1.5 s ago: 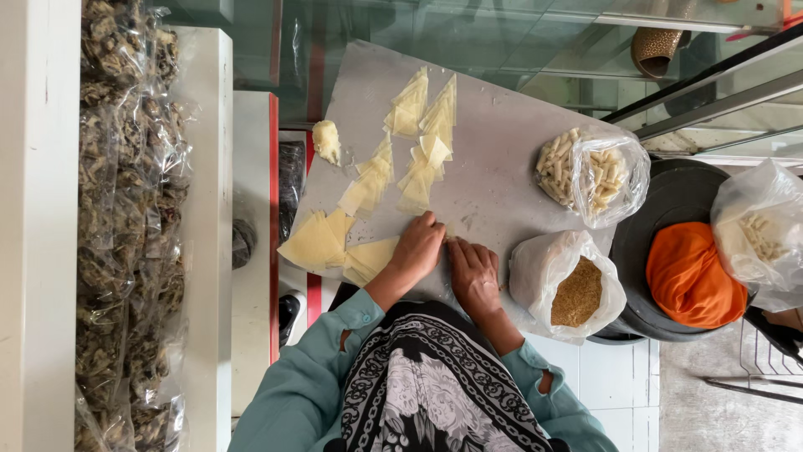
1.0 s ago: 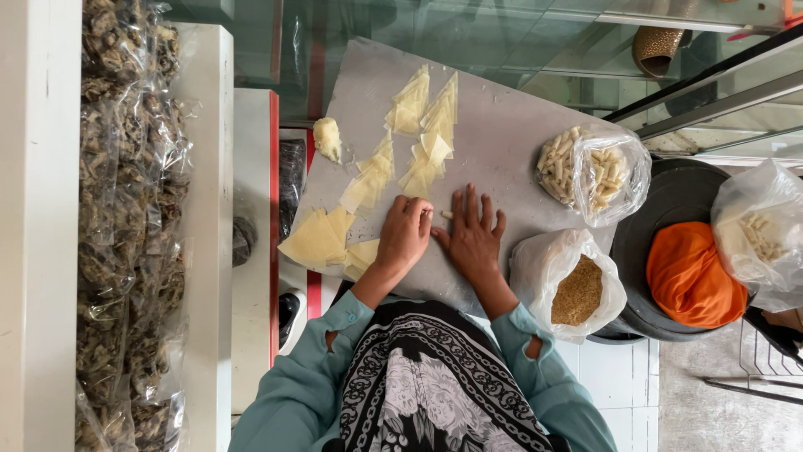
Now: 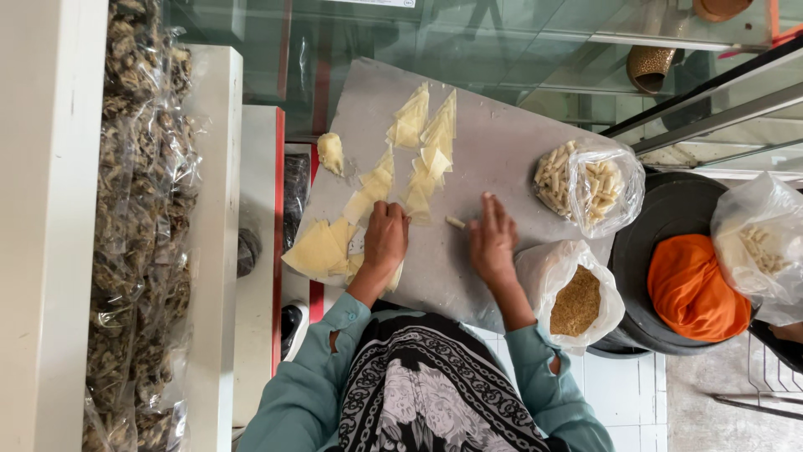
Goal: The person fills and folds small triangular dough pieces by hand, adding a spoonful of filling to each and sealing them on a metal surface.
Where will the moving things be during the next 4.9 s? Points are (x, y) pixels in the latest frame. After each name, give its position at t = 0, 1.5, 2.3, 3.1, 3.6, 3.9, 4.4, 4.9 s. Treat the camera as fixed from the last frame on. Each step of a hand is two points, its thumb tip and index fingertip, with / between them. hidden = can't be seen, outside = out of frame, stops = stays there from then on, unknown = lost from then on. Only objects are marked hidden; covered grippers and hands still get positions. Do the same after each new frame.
left hand: (410, 219)/(402, 216) (463, 244)/(454, 228) (453, 251)/(443, 241) (443, 242)/(442, 239) (441, 239)/(440, 234) (440, 240)/(440, 234) (441, 243)/(443, 235) (448, 248)/(452, 235)
right hand: (471, 224)/(483, 196) (595, 300)/(613, 290) (565, 293)/(575, 280) (470, 250)/(492, 236) (462, 248)/(461, 228) (464, 243)/(469, 226) (476, 255)/(481, 245) (470, 257)/(470, 252)

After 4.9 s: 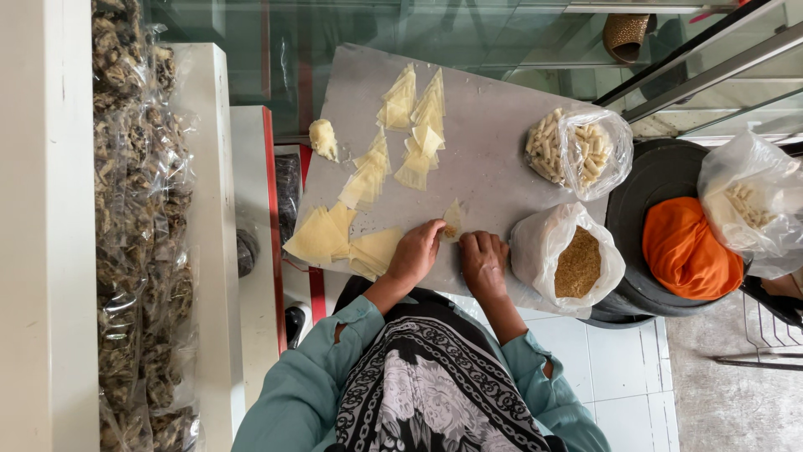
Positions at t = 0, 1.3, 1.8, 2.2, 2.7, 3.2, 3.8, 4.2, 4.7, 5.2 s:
right hand: (462, 244)/(462, 238) (454, 239)/(456, 233) (451, 245)/(453, 236) (450, 247)/(450, 235) (451, 246)/(451, 234) (457, 235)/(454, 227) (450, 240)/(451, 228) (453, 229)/(452, 226) stops

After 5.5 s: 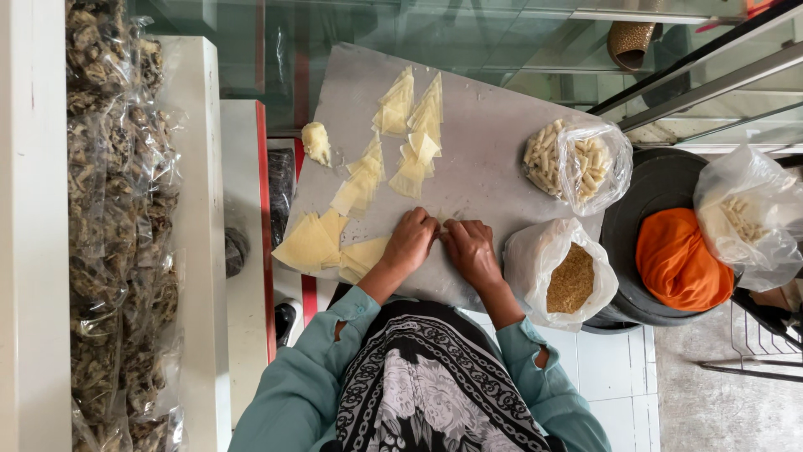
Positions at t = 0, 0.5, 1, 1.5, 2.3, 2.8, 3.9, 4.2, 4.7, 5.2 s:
thin triangular dough wrapper: (442, 223) (441, 223) (436, 202) (439, 203) (450, 172) hidden hidden hidden hidden hidden
thin triangular dough wrapper: hidden hidden hidden hidden hidden hidden (419, 154) (430, 142) (472, 130) (489, 155)
left hand: (434, 233)/(435, 230) (431, 232)/(434, 227) (417, 213)/(416, 206) (407, 213)/(406, 208) (395, 194)/(390, 180) (398, 191)/(393, 188) (410, 169)/(408, 158) (407, 177)/(410, 166) (410, 185)/(410, 170) (428, 169)/(430, 160)
right hand: (446, 237)/(447, 227) (453, 237)/(447, 222) (420, 217)/(446, 177) (428, 214)/(451, 182) (454, 177)/(457, 171) (619, 199)/(641, 185) (420, 182)/(426, 163) (448, 149)/(457, 134) (488, 129)/(500, 113) (510, 154)/(520, 139)

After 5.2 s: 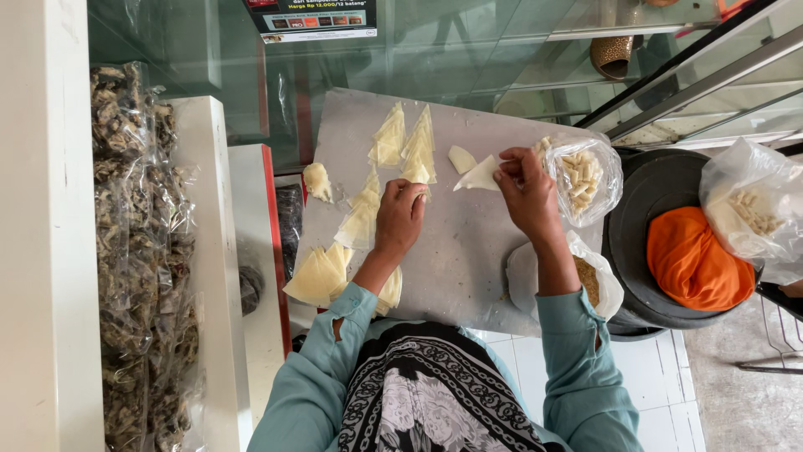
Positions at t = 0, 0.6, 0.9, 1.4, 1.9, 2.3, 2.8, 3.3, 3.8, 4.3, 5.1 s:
thin triangular dough wrapper: (481, 176) (456, 256) stops
left hand: (423, 196)/(424, 188) (432, 264)/(429, 258) (440, 274)/(430, 266) (442, 272)/(436, 266) (438, 270)/(436, 261) (438, 271)/(437, 263) (436, 269)/(435, 257) (438, 269)/(433, 260) (437, 270)/(434, 262) (436, 268)/(433, 260) (444, 268)/(446, 258)
right hand: (499, 174)/(506, 159) (454, 290)/(451, 273) (570, 282)/(573, 275) (550, 304)/(564, 284) (553, 304)/(558, 300) (556, 295)/(567, 268) (553, 290)/(561, 284) (567, 288)/(571, 287) (459, 271)/(462, 268) (452, 270)/(454, 265) (467, 278)/(466, 271)

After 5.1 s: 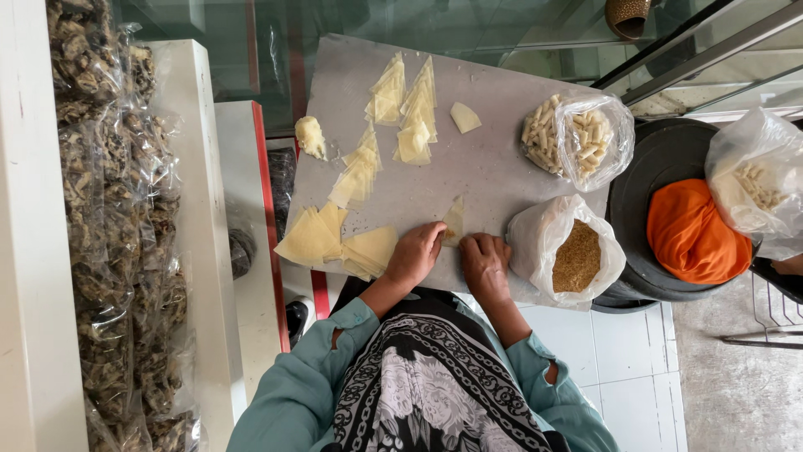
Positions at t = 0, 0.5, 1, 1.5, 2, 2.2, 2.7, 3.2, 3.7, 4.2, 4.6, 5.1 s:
right hand: (464, 248)/(463, 241) (467, 238)/(466, 229) (453, 241)/(455, 232) (457, 248)/(454, 238) (459, 241)/(459, 232) (460, 239)/(461, 231) (451, 240)/(454, 233) (454, 239)/(456, 231) (454, 236)/(454, 227) (456, 235)/(455, 226) (456, 229)/(454, 224) (460, 232)/(453, 219)

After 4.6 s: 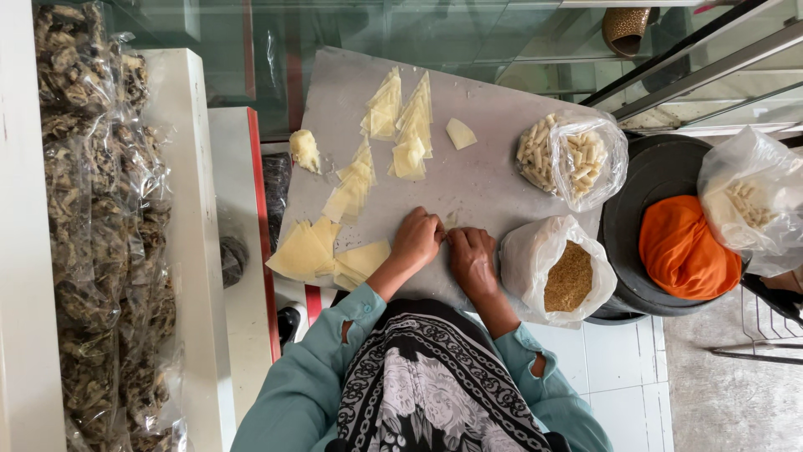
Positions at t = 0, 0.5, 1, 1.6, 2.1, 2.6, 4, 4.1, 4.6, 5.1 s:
thin triangular dough wrapper: (447, 229) (444, 227) (444, 213) (454, 202) (450, 204) (442, 226) hidden hidden hidden hidden
pale folded dough scrap: (460, 133) (460, 133) (460, 133) (460, 133) (460, 133) (460, 133) (452, 134) (458, 131) (449, 212) (461, 241)
left hand: (440, 233)/(439, 232) (439, 235)/(441, 228) (426, 215)/(427, 210) (428, 223)/(426, 218) (427, 225)/(426, 219) (434, 220)/(437, 216) (406, 250)/(405, 243) (404, 246)/(404, 240) (434, 231)/(440, 232) (448, 241)/(452, 237)
right hand: (452, 239)/(450, 234) (456, 242)/(449, 229) (437, 229)/(455, 198) (447, 217)/(468, 181) (460, 207)/(459, 198) (444, 233)/(445, 218) (457, 123)/(460, 119) (465, 117)/(469, 114) (459, 204)/(460, 197) (475, 250)/(479, 233)

